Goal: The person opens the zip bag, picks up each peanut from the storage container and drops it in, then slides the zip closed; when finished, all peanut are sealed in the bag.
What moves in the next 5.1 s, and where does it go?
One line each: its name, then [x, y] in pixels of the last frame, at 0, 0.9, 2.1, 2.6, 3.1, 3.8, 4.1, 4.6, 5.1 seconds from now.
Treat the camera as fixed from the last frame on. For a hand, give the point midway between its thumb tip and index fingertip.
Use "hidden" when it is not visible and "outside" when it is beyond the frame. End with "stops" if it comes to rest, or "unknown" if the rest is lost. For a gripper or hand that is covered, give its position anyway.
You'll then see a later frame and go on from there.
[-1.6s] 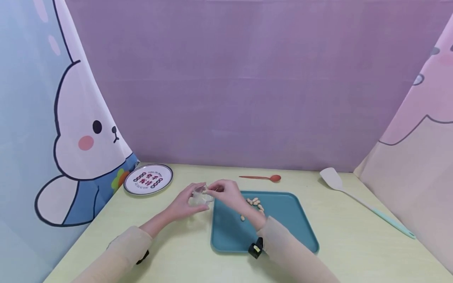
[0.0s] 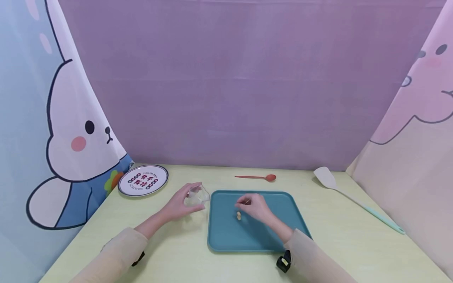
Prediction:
peanut in shell: [239, 215] [238, 216] [224, 195] [203, 191] [201, 193] hidden hidden hidden hidden
right hand: [234, 205] [236, 216] [225, 196] [203, 191] [202, 191] [234, 193] [247, 197] [254, 207] [255, 214]

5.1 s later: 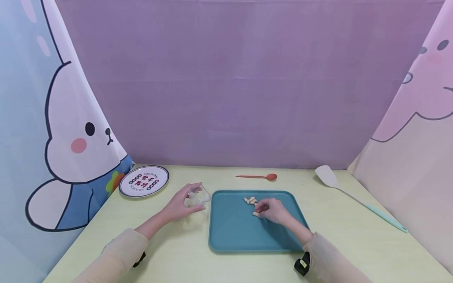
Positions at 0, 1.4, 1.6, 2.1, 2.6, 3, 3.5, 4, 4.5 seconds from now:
peanut in shell: [256, 214] [237, 197] [226, 192] [202, 193] [202, 194] hidden hidden hidden hidden
right hand: [256, 213] [237, 197] [227, 192] [205, 193] [205, 192] [223, 186] [247, 193] [252, 205] [255, 214]

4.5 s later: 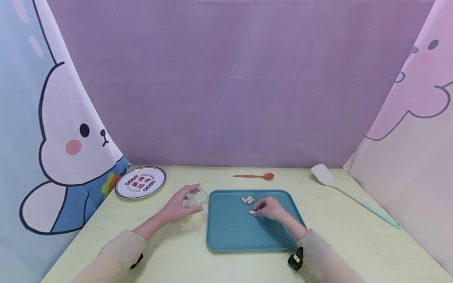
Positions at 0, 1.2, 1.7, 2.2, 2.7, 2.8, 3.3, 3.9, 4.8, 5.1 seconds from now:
peanut in shell: [252, 212] [224, 191] [199, 193] hidden hidden hidden hidden hidden hidden hidden
peanut in shell: [251, 201] [251, 201] [251, 201] [251, 201] [251, 201] [251, 201] [250, 202] [250, 207] [245, 193] [232, 191]
right hand: [253, 213] [224, 192] [199, 193] [203, 191] [235, 185] [240, 187] [250, 199] [250, 207] [245, 195] [232, 190]

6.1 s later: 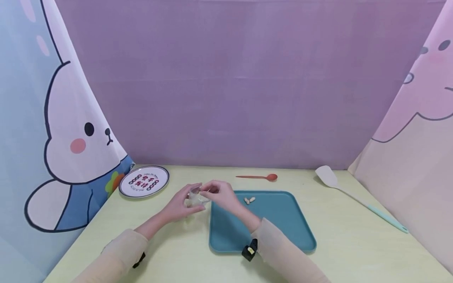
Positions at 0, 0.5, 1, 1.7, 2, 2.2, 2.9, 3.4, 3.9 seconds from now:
peanut in shell: [252, 199] [252, 199] [252, 199] [252, 200] [251, 201] [251, 201] [248, 190] [221, 188] [200, 194]
right hand: [200, 192] [211, 187] [239, 187] [250, 196] [251, 200] [251, 202] [245, 190] [221, 188] [201, 192]

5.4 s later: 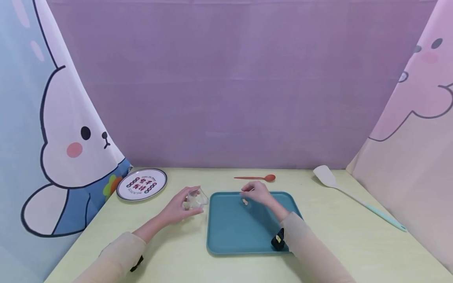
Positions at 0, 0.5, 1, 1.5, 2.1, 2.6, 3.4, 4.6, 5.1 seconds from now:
peanut in shell: [245, 201] [244, 203] [244, 204] [242, 198] [234, 190] [213, 191] [199, 194] hidden hidden
left hand: [200, 198] [200, 199] [200, 199] [199, 198] [199, 198] [199, 198] [199, 198] [193, 192] [192, 185]
right hand: [240, 193] [242, 202] [243, 203] [241, 198] [233, 191] [215, 189] [200, 194] [202, 193] [210, 186]

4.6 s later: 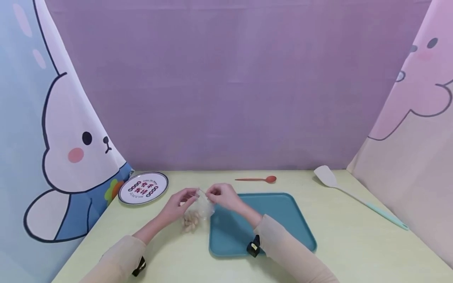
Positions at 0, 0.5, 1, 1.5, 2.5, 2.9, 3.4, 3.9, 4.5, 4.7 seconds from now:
clear plastic zip bag: [197, 211] [201, 205] [205, 197] [216, 197] [218, 202] [219, 204] [222, 203] [219, 199] stops
left hand: [195, 195] [194, 188] [193, 182] [198, 185] [207, 185] [209, 186] [210, 184] [204, 180] stops
right hand: [204, 195] [212, 187] [221, 184] [229, 179] [226, 180] [212, 187] [216, 187] [224, 186] [232, 187] [232, 185]

